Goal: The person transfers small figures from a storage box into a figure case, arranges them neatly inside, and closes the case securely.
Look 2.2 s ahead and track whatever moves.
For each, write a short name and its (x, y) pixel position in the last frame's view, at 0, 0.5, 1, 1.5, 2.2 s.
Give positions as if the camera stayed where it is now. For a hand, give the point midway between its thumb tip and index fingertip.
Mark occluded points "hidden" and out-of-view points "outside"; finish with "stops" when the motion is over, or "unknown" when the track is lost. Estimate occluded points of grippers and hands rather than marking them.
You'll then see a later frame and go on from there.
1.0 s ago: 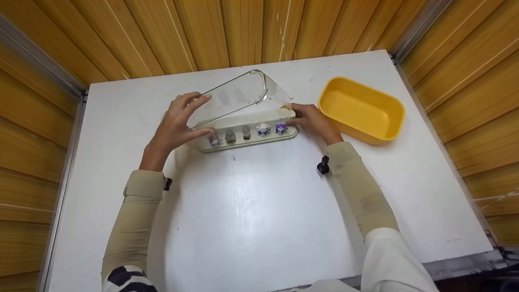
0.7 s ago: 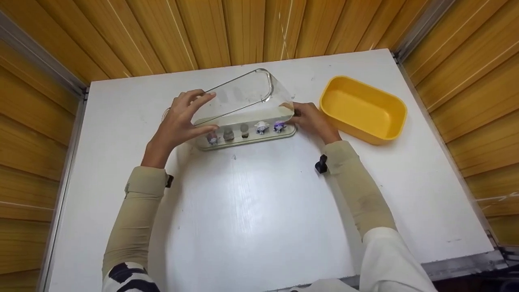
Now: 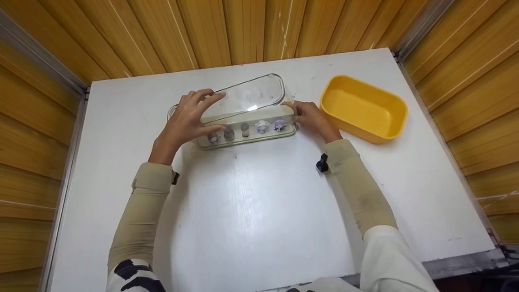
clear plastic figure case cover: (234, 107) (234, 107) (237, 111) (239, 112) (244, 115)
left hand: (229, 114) (230, 111) (238, 112) (240, 111) (248, 112)
right hand: (293, 117) (290, 115) (293, 116) (296, 116) (316, 102)

